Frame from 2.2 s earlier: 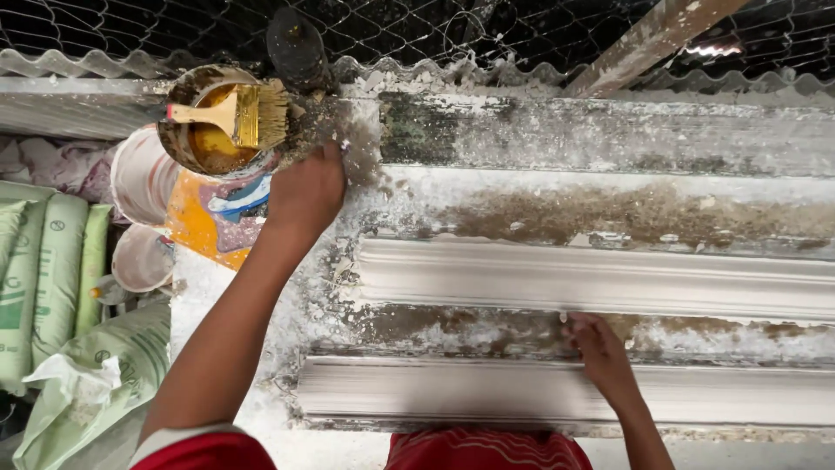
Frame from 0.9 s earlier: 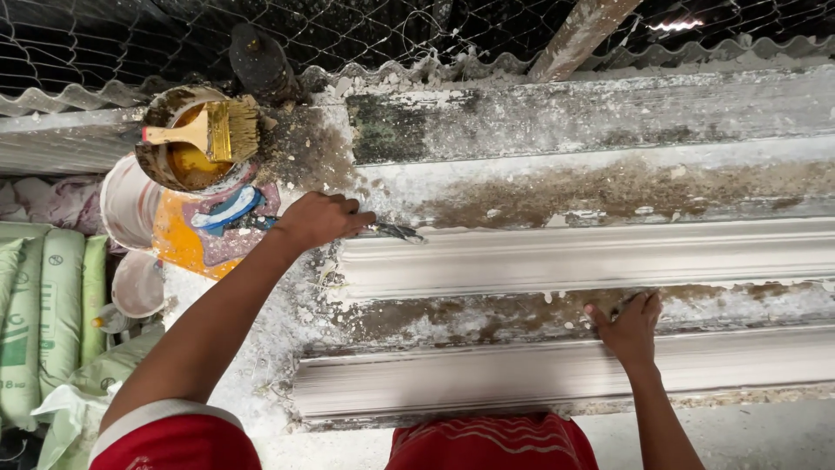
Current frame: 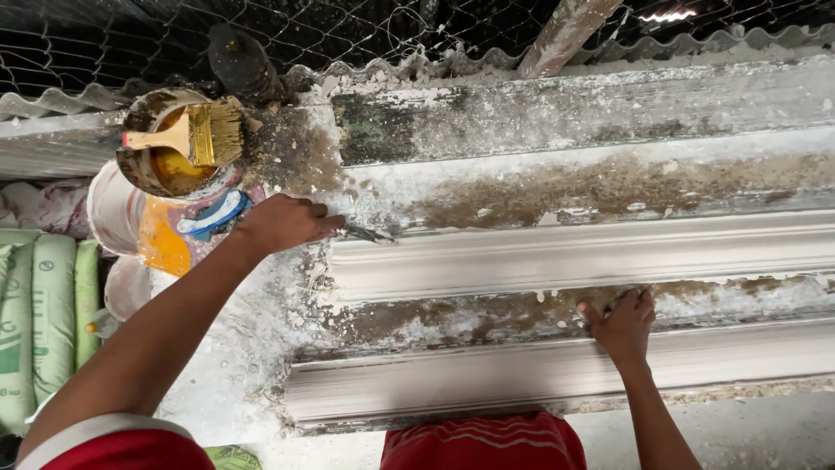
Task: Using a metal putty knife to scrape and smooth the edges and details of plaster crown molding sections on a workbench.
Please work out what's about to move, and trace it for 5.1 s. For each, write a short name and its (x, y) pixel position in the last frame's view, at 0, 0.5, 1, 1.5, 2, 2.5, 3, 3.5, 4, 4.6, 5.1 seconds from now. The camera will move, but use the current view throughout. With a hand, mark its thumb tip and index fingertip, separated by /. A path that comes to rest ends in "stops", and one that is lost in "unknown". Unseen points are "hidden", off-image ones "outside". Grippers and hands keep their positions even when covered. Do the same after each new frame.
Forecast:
metal putty knife with dark handle: (360, 232) (473, 223) (511, 216) (500, 208) (716, 196) (730, 198) (793, 194) (830, 193) outside outside outside
left hand: (332, 230)/(346, 220) (448, 217)/(464, 213) (491, 213)/(504, 207) (482, 212)/(493, 197) (703, 191)/(709, 184) (722, 201)/(715, 186) (778, 194)/(769, 185) (821, 192)/(812, 181) outside outside outside
right hand: (581, 306)/(639, 290) (581, 306)/(637, 291) (586, 301)/(642, 288) (599, 298)/(656, 287) (706, 301)/(708, 283) (799, 290)/(826, 278) (808, 281)/(820, 270) outside outside outside outside

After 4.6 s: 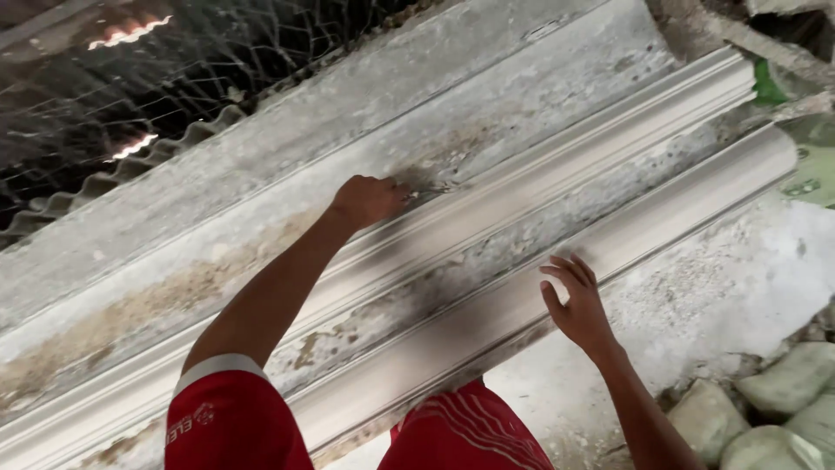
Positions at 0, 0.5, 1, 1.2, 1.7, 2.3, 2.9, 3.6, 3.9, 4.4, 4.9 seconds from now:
metal putty knife with dark handle: (420, 195) (462, 188) (610, 98) (635, 75) (680, 62) (637, 47) (666, 9) (608, 58) (603, 222) (517, 443) outside
left hand: (402, 204)/(404, 188) (438, 200)/(445, 183) (596, 105)/(590, 98) (619, 81)/(620, 71) (662, 67)/(665, 66) (637, 39)/(603, 43) (652, 25)/(649, 14) (585, 81)/(599, 62) (617, 219)/(595, 213) (541, 451)/(530, 453) outside
right hand: (545, 286)/(543, 270) (634, 228)/(633, 212) (693, 187)/(698, 164) (711, 173)/(715, 147) (720, 159)/(720, 136) (730, 148)/(728, 131) (721, 151)/(717, 137) (726, 154)/(721, 141) (692, 169)/(683, 159) (545, 350)/(531, 346) outside

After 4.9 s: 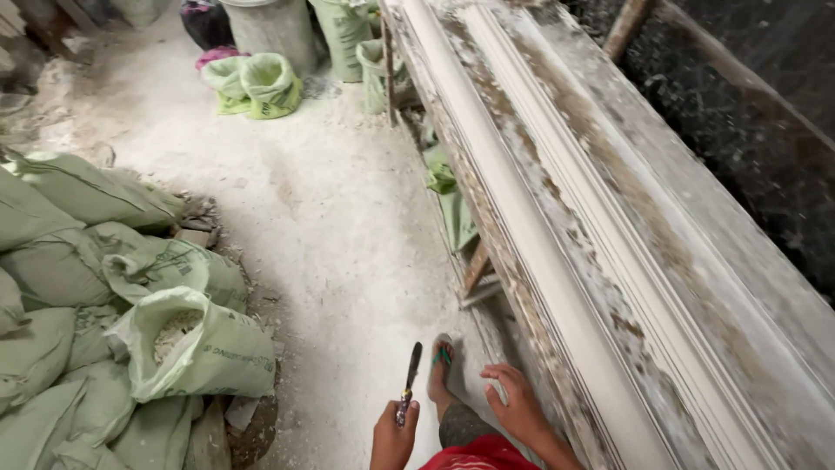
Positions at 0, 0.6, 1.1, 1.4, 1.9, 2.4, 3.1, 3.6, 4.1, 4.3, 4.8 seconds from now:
metal putty knife with dark handle: (408, 385) (396, 182) (419, 69) (443, 14) (457, 18) (455, 21) outside (448, 13) (448, 4) (446, 10) (455, 44)
left hand: (415, 403)/(408, 416) (396, 190)/(392, 198) (420, 80)/(415, 70) (443, 30)/(436, 14) (461, 32)/(452, 26) (456, 31)/(450, 24) (466, 2)/outside (453, 14)/(447, 17) (437, 5)/(434, 6) (435, 7)/(439, 5) (438, 39)/(445, 46)
right hand: (487, 387)/(485, 376) (468, 170)/(467, 164) (499, 98)/(503, 96) (499, 81)/(514, 72) (492, 74)/(521, 69) (494, 73)/(524, 70) (496, 73)/(526, 73) (508, 81)/(528, 74) (491, 132)/(512, 137) (483, 132)/(505, 147) (473, 123)/(489, 145)

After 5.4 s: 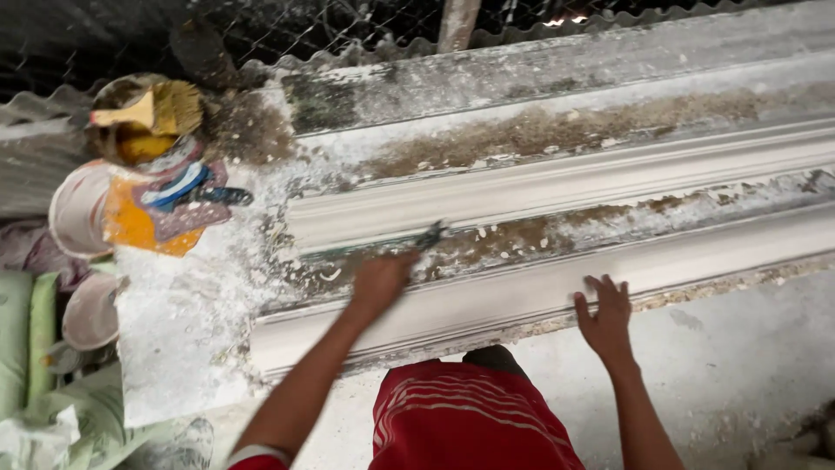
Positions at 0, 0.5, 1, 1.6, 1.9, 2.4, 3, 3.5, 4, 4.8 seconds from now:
metal putty knife with dark handle: (424, 242) (494, 232) (596, 220) (573, 214) (676, 208) (636, 216) (755, 195) (709, 217) (731, 211) (671, 228)
left hand: (411, 267)/(419, 255) (483, 257)/(492, 244) (584, 244)/(589, 236) (564, 240)/(569, 226) (657, 231)/(667, 220) (622, 244)/(629, 229) (736, 220)/(750, 205) (703, 240)/(707, 228) (714, 235)/(723, 223) (665, 246)/(661, 225)
right hand: (577, 295)/(587, 278) (605, 308)/(619, 289) (678, 288)/(687, 268) (798, 301)/(800, 285) (791, 278)/(798, 261) (800, 267)/(801, 252) outside (834, 217)/(831, 199) outside outside

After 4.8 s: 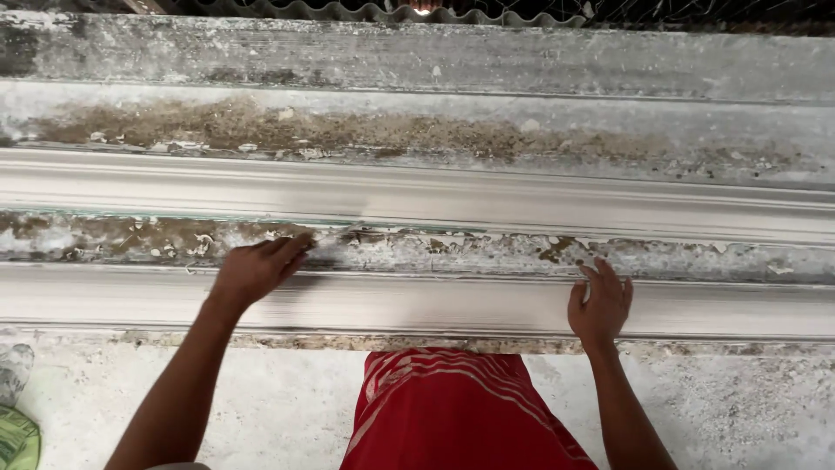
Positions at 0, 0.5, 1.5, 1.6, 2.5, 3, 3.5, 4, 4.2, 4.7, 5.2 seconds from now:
metal putty knife with dark handle: (326, 242) (264, 239) (354, 233) (409, 239) (555, 243) (445, 234) (504, 247) (474, 238) (494, 239) (666, 243) (597, 234)
left hand: (306, 260)/(312, 235) (245, 254)/(241, 233) (331, 242)/(339, 226) (387, 252)/(392, 234) (525, 261)/(528, 243) (427, 251)/(418, 238) (479, 259)/(478, 248) (439, 261)/(465, 247) (462, 258)/(486, 248) (641, 265)/(657, 253) (573, 254)/(590, 244)
right hand: (581, 282)/(585, 268) (582, 281)/(585, 268) (582, 280)/(587, 267) (582, 279)/(586, 268) (577, 281)/(585, 266) (576, 279)/(584, 264) (574, 278)/(581, 264) (574, 278)/(580, 266) (578, 280)/(583, 266) (701, 291)/(701, 276) (762, 297)/(765, 281)

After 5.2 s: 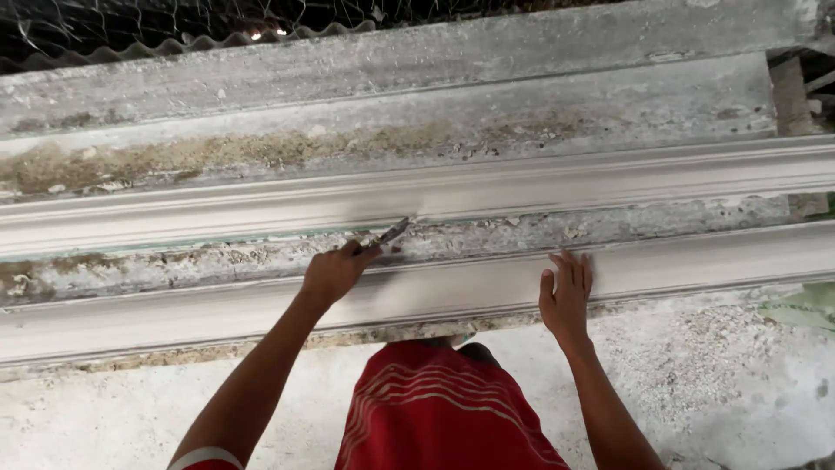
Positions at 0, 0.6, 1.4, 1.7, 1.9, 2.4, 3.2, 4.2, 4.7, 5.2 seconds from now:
metal putty knife with dark handle: (386, 236) (517, 224) (633, 216) (557, 220) (592, 215) (614, 216) (741, 203) (830, 190) (796, 205) (825, 105)
left hand: (363, 260)/(381, 247) (498, 241)/(506, 235) (613, 242)/(621, 229) (539, 244)/(549, 232) (574, 239)/(585, 232) (593, 238)/(606, 227) (725, 228)/(732, 216) (821, 212)/(821, 208) (788, 223)/(794, 210) outside/(817, 107)
right hand: (547, 273)/(552, 257) (557, 278)/(560, 265) (692, 275)/(691, 262) (709, 277)/(707, 264) (709, 281)/(708, 268) (728, 260)/(725, 250) outside outside outside outside

